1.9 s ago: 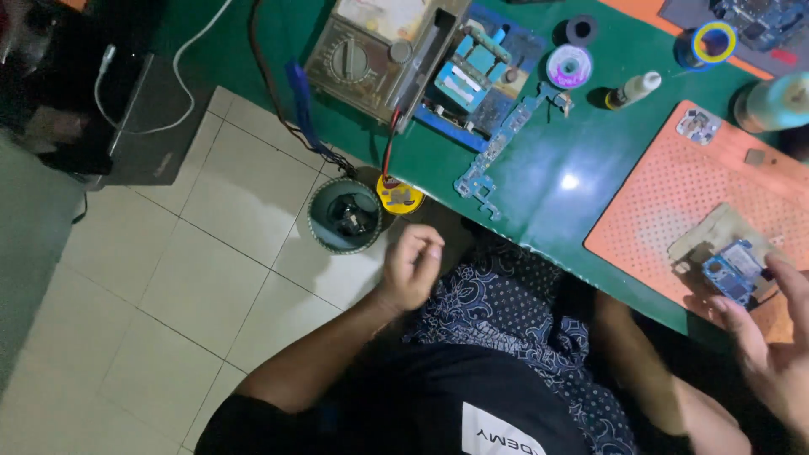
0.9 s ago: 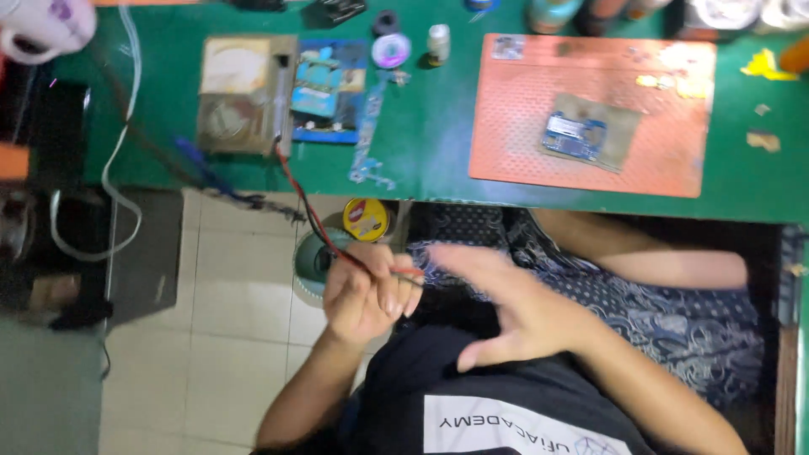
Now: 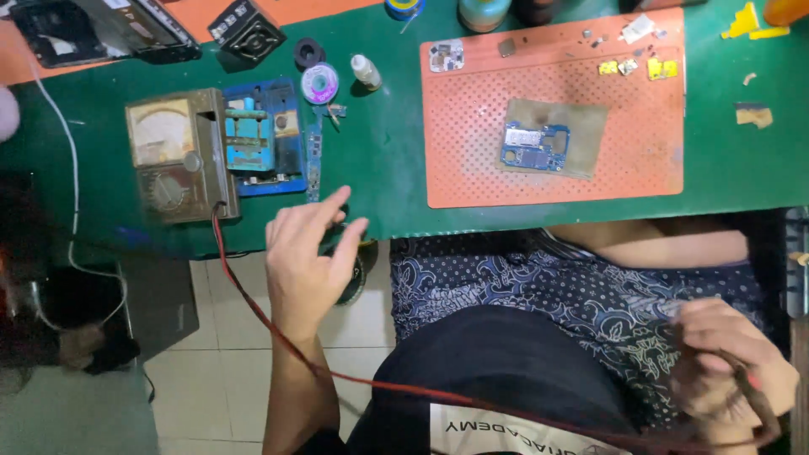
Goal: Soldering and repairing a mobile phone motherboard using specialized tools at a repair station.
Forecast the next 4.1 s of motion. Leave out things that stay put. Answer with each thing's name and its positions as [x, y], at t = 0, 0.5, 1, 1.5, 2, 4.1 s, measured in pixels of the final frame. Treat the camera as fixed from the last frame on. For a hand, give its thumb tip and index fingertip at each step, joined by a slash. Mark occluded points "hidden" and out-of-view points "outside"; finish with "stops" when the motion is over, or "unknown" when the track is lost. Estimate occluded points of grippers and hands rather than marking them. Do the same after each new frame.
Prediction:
red multimeter probe with lead: [740, 377] [700, 359] [704, 368] [678, 365] [620, 371] [441, 304]
black multimeter probe with lead: [733, 373] [682, 343] [682, 348] [651, 356] [609, 366] [754, 315]
long narrow circuit board strip: [313, 154] [313, 154] [344, 227] [316, 292] hidden hidden
left hand: [361, 225]/[347, 195] [331, 221]/[308, 219] [324, 274]/[308, 271] [319, 305]/[307, 302] [454, 328]/[460, 313] [468, 320]/[470, 304]
right hand: [718, 373]/[689, 341] [662, 349]/[642, 322] [668, 354]/[642, 330] [646, 355]/[617, 336] [584, 345]/[559, 328] [743, 352]/[714, 274]

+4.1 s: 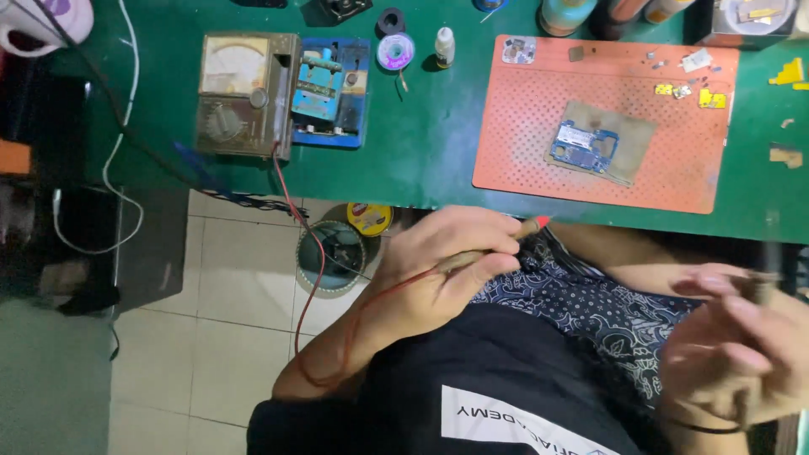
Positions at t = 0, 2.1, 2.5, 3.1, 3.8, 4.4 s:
red multimeter probe with lead: [487, 249] hidden [361, 140] [567, 43] [558, 84] [559, 92]
black multimeter probe with lead: [753, 329] hidden hidden [647, 164] [660, 159] [665, 151]

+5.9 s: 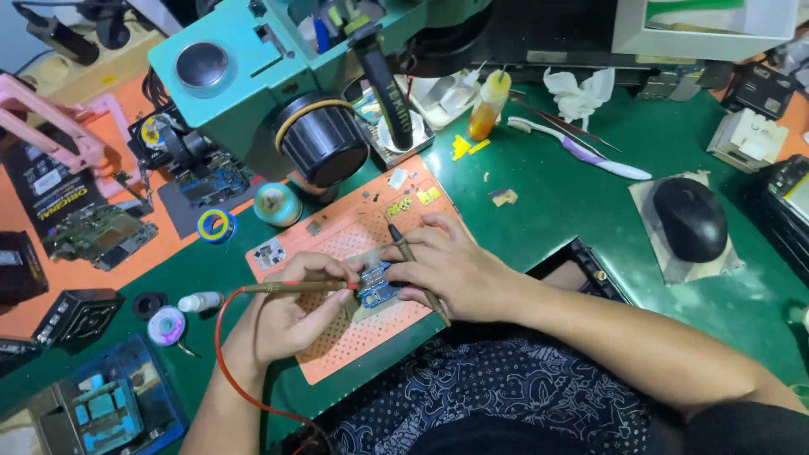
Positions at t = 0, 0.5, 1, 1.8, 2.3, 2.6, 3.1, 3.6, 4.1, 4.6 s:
red multimeter probe with lead: [300, 287] [311, 285] [315, 288] [308, 290] [308, 297] [315, 301] stops
black multimeter probe with lead: [418, 274] [418, 276] [420, 276] [432, 332] [412, 340] stops
left hand: [347, 293]/[342, 272] [344, 290]/[342, 273] [348, 293]/[348, 274] [336, 295]/[338, 274] [332, 287]/[326, 264] [343, 302]/[331, 272] stops
right hand: [393, 294]/[378, 272] [397, 294]/[389, 281] [400, 294]/[385, 274] [405, 334]/[393, 300] [393, 330]/[386, 317] [402, 335]/[391, 315] [396, 326]/[390, 310] stops

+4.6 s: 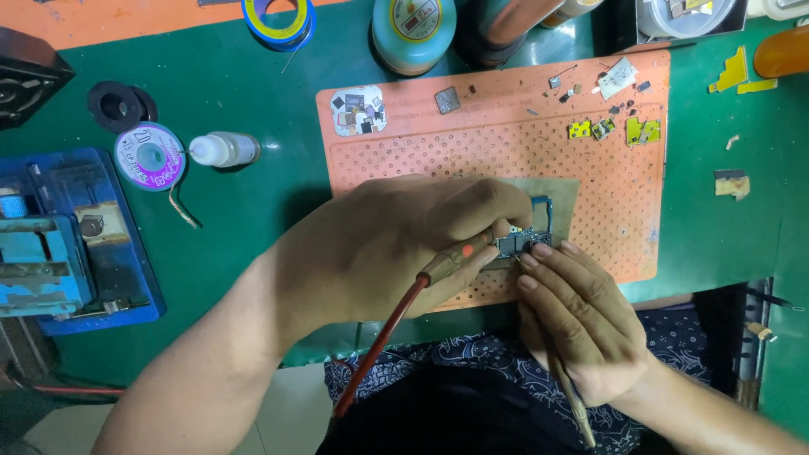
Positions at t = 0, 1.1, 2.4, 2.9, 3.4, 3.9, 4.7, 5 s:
red multimeter probe with lead: [458, 258] [469, 252] [455, 253] [454, 250] [465, 248] [472, 247] [450, 243] [472, 248]
black multimeter probe with lead: [556, 360] [550, 361] [579, 372] [563, 366] [567, 381] stops
left hand: [501, 263]/[505, 232] [481, 279]/[516, 262] [470, 255]/[532, 247] [487, 252]/[520, 229] [485, 269]/[526, 237] [499, 273]/[528, 244] [493, 260]/[524, 232] [501, 265]/[537, 249]
right hand: [518, 310]/[519, 284] [520, 320]/[525, 293] [524, 326]/[526, 295] [502, 310]/[511, 282] [512, 318]/[512, 290] [506, 308]/[513, 288] [512, 315]/[517, 286] [513, 311]/[521, 288]

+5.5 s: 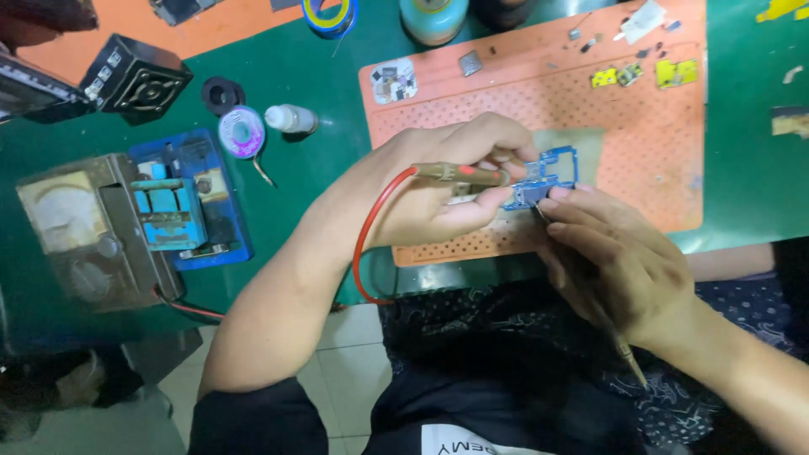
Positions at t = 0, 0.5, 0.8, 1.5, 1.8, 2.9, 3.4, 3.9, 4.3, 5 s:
red multimeter probe with lead: [463, 173] [457, 173] [460, 174] [474, 173] [474, 173] [452, 237] [447, 247] [458, 247] [444, 226] [431, 198]
black multimeter probe with lead: [594, 301] [586, 294] [580, 291] [581, 296] [580, 293] [654, 232] [640, 237] [678, 270] [704, 296] [668, 311]
left hand: [496, 196]/[524, 159] [490, 194]/[520, 157] [490, 196]/[520, 159] [481, 197]/[517, 170] [481, 198]/[516, 168] [512, 219]/[488, 185] [486, 193]/[485, 193] [520, 220]/[504, 200] [518, 182]/[537, 166] [520, 193]/[507, 177]
right hand: [545, 252]/[560, 227] [533, 250]/[536, 224] [535, 249]/[532, 220] [530, 247]/[537, 225] [535, 253]/[540, 224] [598, 193]/[617, 184] [590, 201]/[609, 197] [624, 228]/[633, 178] [655, 246]/[660, 186] [599, 242]/[610, 221]

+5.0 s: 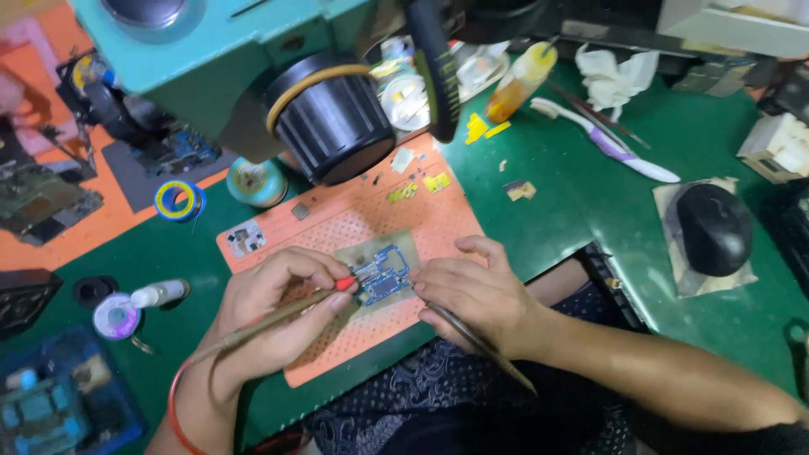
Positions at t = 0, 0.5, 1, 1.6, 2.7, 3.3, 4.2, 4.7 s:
red multimeter probe with lead: [272, 322] [291, 319] stops
black multimeter probe with lead: [479, 345] [458, 339] [458, 337] [449, 336] [448, 336] [454, 339] [479, 335] [456, 340]
left hand: [345, 295]/[327, 288] [341, 296]/[329, 285] [340, 298]/[335, 278] [336, 294]/[327, 270] [331, 292]/[333, 266] [329, 296]/[332, 269] [326, 315]/[332, 283] [339, 308]/[335, 274]
right hand: [421, 310]/[417, 294] [412, 312]/[412, 298] [412, 311]/[411, 297] [406, 311]/[405, 295] [403, 305]/[404, 294] [412, 309]/[408, 298] [439, 310]/[433, 285] [409, 314]/[411, 300]

